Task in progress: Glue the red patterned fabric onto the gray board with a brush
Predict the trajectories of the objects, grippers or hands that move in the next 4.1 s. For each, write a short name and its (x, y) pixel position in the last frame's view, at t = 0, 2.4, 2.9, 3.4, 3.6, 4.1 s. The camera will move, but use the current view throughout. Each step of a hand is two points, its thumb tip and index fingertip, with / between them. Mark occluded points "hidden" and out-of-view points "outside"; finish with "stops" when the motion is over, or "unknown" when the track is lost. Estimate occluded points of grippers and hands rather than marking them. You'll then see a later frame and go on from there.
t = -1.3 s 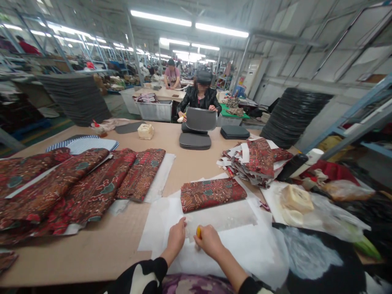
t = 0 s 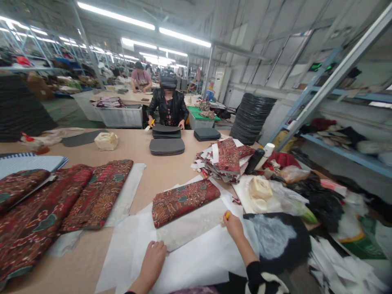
folded red patterned fabric stack: (187, 210) outside outside stops
left hand: (162, 250)/(165, 254) outside unknown

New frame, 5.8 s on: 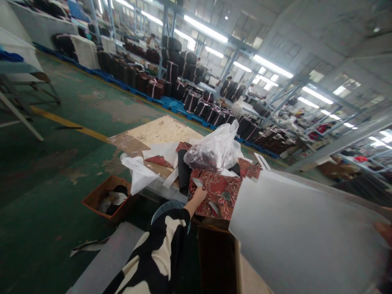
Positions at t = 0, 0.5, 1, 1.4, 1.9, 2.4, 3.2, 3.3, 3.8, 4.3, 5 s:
left hand: (203, 189)/(201, 189) (268, 270)/(273, 240) outside unknown

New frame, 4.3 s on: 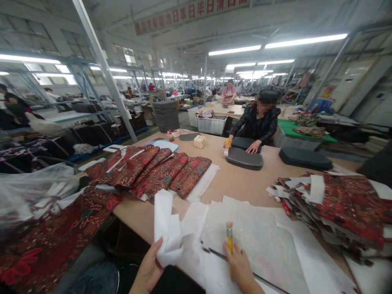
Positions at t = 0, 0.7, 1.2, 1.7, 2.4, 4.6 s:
yellow-handled glue brush: (230, 243) (218, 211) (296, 229) (297, 258) (288, 238) (261, 265)
gray-backed red patterned fabric stack: (254, 245) (254, 246) (254, 246) (254, 246) (254, 246) (250, 230)
bunch of thin white sheets: (167, 229) (201, 213) (239, 225) (243, 233) (238, 227) (212, 208)
left hand: (166, 239)/(167, 234) (201, 237)/(201, 224) (206, 231)/(207, 230) (211, 217)/(209, 218) unknown
right hand: (235, 259)/(225, 246) (215, 216)/(212, 204) (291, 233)/(287, 219) (293, 266)/(288, 248) (284, 245)/(280, 231) (257, 274)/(255, 262)

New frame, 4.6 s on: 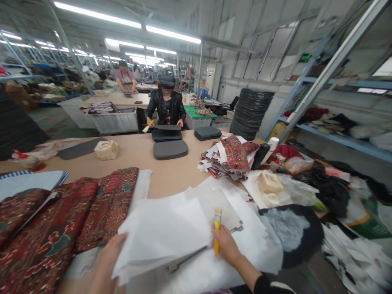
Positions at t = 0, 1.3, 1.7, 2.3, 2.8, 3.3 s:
yellow-handled glue brush: (217, 230) (214, 201) (236, 174) (233, 179) (204, 243) (229, 228)
gray-backed red patterned fabric stack: (205, 225) (196, 205) (229, 185) (223, 193) (203, 224) (202, 222)
bunch of thin white sheets: (162, 233) hidden (203, 222) (186, 250) (200, 262) (200, 262)
right hand: (217, 239)/(213, 232) (210, 204)/(208, 196) (232, 176)/(231, 169) (228, 180)/(228, 174) (205, 248)/(196, 243) (228, 232)/(224, 224)

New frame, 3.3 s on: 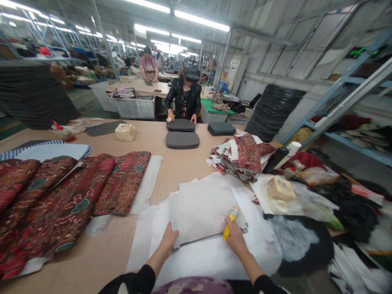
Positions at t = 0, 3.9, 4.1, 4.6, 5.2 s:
yellow-handled glue brush: (229, 225) (316, 254) (312, 249) (301, 238) (235, 224)
left hand: (177, 232)/(176, 221) (183, 225)/(179, 214) (183, 226)/(180, 214) (183, 225)/(180, 214) (174, 230)/(176, 223)
right hand: (227, 228)/(225, 220) (315, 250)/(308, 250) (316, 249)/(309, 247) (298, 236)/(294, 232) (230, 221)/(228, 222)

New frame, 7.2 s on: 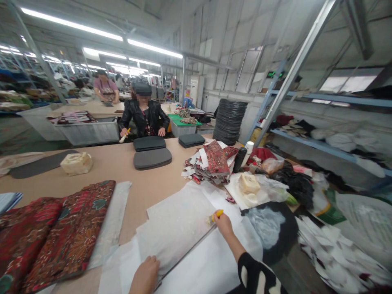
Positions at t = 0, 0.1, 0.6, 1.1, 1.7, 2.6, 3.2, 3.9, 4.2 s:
yellow-handled glue brush: (216, 216) (224, 213) (224, 214) (224, 218) (210, 250) (189, 245) (176, 261) (160, 284) (169, 266)
single red patterned fabric piece: (176, 226) (176, 226) (178, 220) (179, 216) (180, 220) (175, 207) (173, 212) stops
left hand: (153, 269)/(158, 271) (153, 266)/(157, 269) (156, 244)/(157, 248) (147, 216)/(148, 219) (162, 256)/(169, 227) (158, 215)/(159, 208) (149, 270)/(153, 261) (144, 266)/(149, 257) (146, 268)/(152, 259)
right hand: (214, 215)/(214, 219) (222, 210)/(222, 214) (224, 211)/(225, 215) (222, 217)/(221, 219) (211, 240)/(211, 244) (188, 248)/(187, 247) (179, 261)/(175, 260) (162, 285)/(159, 285) (166, 266)/(165, 269)

